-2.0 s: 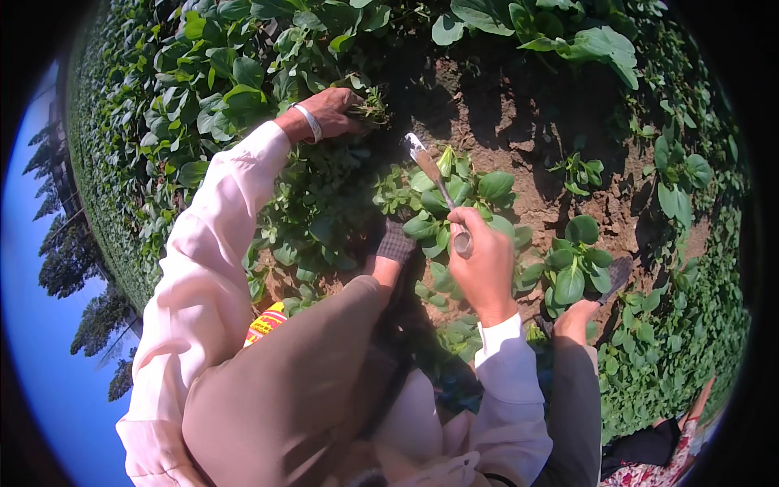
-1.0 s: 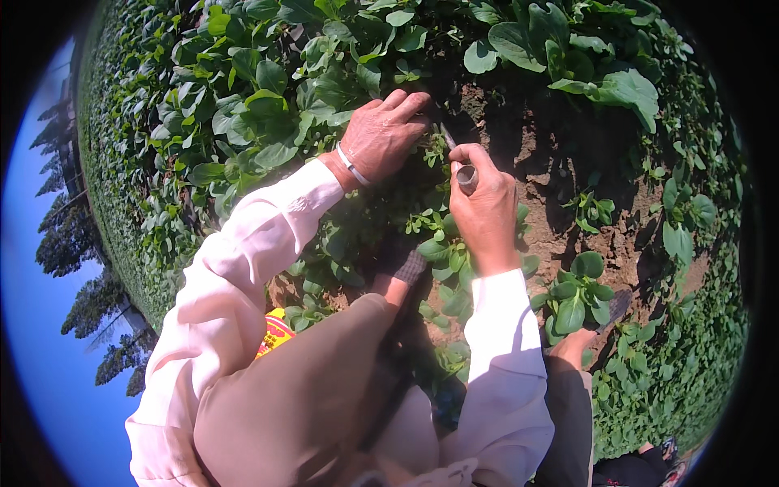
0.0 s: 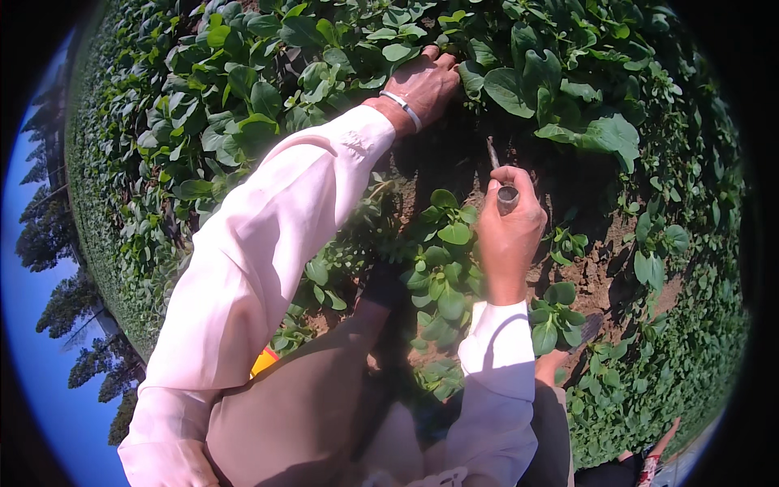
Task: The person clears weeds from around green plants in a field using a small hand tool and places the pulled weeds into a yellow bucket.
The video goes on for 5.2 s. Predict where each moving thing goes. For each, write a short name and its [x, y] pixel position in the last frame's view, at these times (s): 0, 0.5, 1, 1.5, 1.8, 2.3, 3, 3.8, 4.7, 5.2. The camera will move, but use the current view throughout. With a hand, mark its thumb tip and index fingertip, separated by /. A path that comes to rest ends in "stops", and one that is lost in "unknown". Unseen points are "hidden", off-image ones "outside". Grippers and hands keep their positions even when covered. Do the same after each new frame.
small metal hand weeding tool: [498, 170] [504, 179] [506, 177] [453, 120] [439, 84] [441, 98] [430, 86] [440, 62] [415, 87] [407, 76]
bunch of pulled weeds: hidden hidden [462, 144] [412, 31] [394, 5] [375, 14] [390, 27] [413, 12] [373, 41] [362, 38]
left hand: [442, 86]/[448, 78] [457, 77]/[456, 67] [432, 159]/[454, 137] [394, 48]/[407, 31] [397, 25]/[392, 18] [371, 31]/[374, 14] [373, 46]/[376, 36] [392, 30]/[399, 25] [363, 65]/[356, 50] [357, 59]/[343, 59]
right hand: [495, 186]/[498, 177] [502, 184]/[503, 177] [502, 178]/[504, 173] [457, 148]/[461, 139] [441, 96]/[441, 91] [449, 120]/[450, 113] [435, 97]/[433, 92] [436, 67]/[435, 62] [431, 106]/[427, 94] [416, 97]/[415, 89]

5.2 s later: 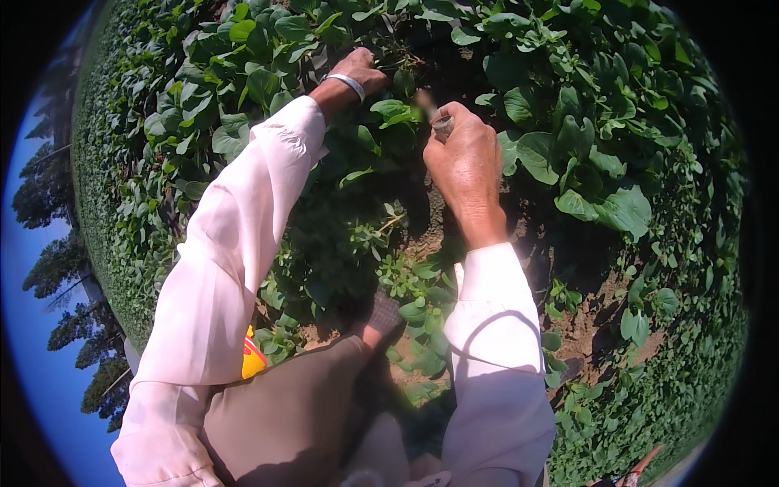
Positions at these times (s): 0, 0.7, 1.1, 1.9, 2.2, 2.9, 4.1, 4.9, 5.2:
small metal hand weeding tool: [435, 116] [426, 130] [428, 128] [432, 132] [442, 153] [442, 180] [437, 189] [416, 183] [424, 224]
bunch of pulled weeds: [389, 58] [351, 63] [369, 66] [381, 61] [325, 48] [335, 59] [379, 81] [383, 91] [379, 88]
left hand: [382, 80]/[367, 77] [360, 81]/[336, 77] [372, 96]/[348, 97] [377, 90]/[369, 86] [332, 61]/[328, 56] [341, 73]/[331, 66] [378, 118]/[378, 106] [376, 126]/[380, 110] [372, 117]/[374, 108]
right hand: [440, 139]/[440, 130] [445, 158]/[442, 145] [444, 165]/[440, 146] [442, 158]/[439, 143] [467, 184]/[462, 168] [447, 201]/[448, 190] [443, 225]/[446, 215] [416, 204]/[420, 188] [437, 264]/[440, 252]

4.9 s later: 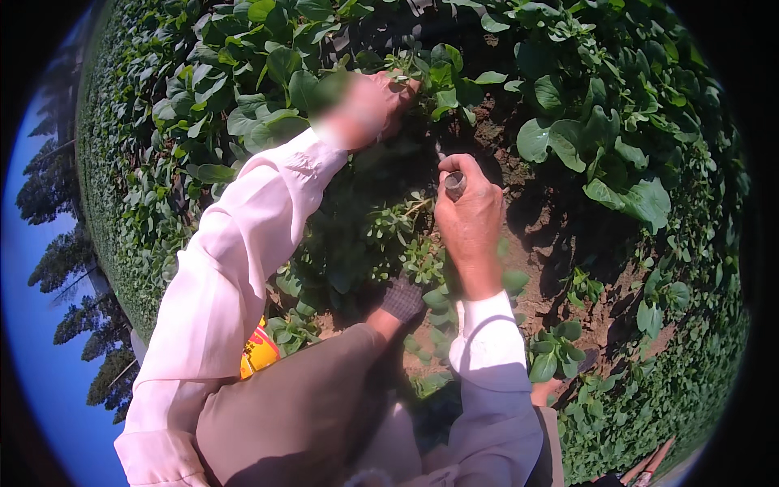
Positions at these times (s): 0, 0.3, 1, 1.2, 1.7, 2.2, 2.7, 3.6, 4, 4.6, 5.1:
small metal hand weeding tool: [444, 163] [454, 205] [438, 215] [435, 223] [428, 195] [441, 193] [437, 223] [434, 212] [423, 215] [390, 203] [382, 210]
bunch of pulled weeds: [405, 71] [401, 67] [386, 86] [395, 95] [397, 115] [353, 84] [386, 128] [346, 135] [327, 153] [353, 152] [344, 146]
left hand: [398, 106]/[403, 89] [394, 97]/[396, 87] [387, 104]/[390, 93] [395, 108]/[402, 97] [383, 147]/[396, 125] [345, 106]/[349, 90] [375, 181]/[372, 152] [350, 144]/[354, 128] [320, 177]/[323, 162] [349, 170]/[334, 164] [350, 158]/[340, 148]
right hand: [444, 184]/[448, 168] [466, 246]/[469, 235] [441, 234]/[445, 229] [433, 235]/[436, 226] [425, 200]/[432, 181] [448, 231]/[451, 218] [443, 257]/[443, 237] [433, 230]/[433, 216] [434, 253]/[433, 231] [398, 225]/[398, 207] [385, 227]/[386, 209]

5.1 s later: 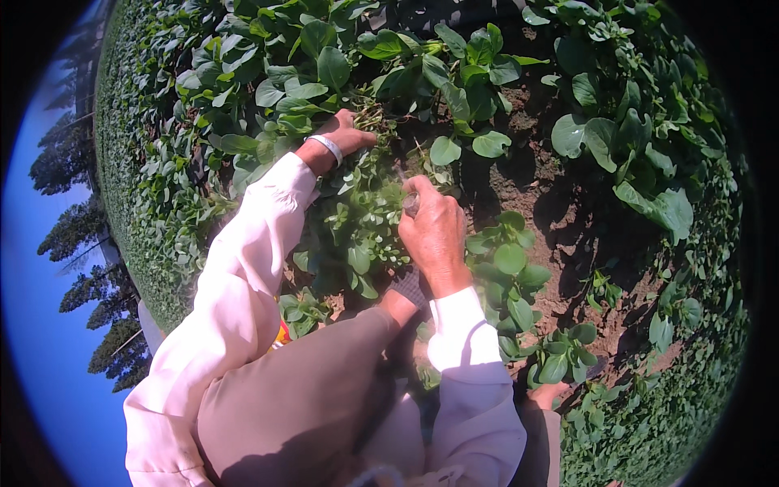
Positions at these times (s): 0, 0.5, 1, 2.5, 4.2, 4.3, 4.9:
small metal hand weeding tool: [408, 192] [415, 186] [448, 212] [447, 122] [462, 120] [456, 134] [423, 133]
bunch of pulled weeds: [371, 127] [358, 126] [420, 129] [400, 56] [342, 79] [343, 106] [387, 96]
left hand: [377, 139]/[367, 129] [352, 133]/[347, 132] [393, 151]/[416, 135] [388, 68]/[389, 54] [336, 88]/[349, 68] [336, 118]/[353, 92] [378, 119]/[390, 96]
right hand: [410, 210]/[412, 192] [423, 220]/[425, 200] [452, 244]/[452, 226] [451, 155]/[454, 137] [465, 146]/[466, 133] [463, 165]/[464, 149] [433, 169]/[434, 150]

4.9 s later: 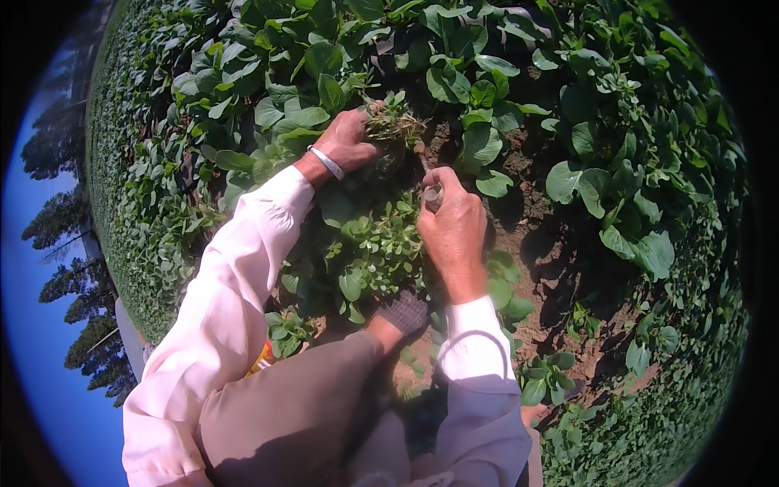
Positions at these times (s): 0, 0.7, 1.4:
small metal hand weeding tool: [426, 168] [444, 201] [436, 186]
bunch of pulled weeds: [392, 124] [429, 89] [377, 95]
left hand: [381, 148]/[395, 125] [413, 112]/[432, 97] [357, 111]/[357, 95]
right hand: [433, 205]/[435, 187] [446, 228]/[448, 217] [447, 227]/[449, 216]

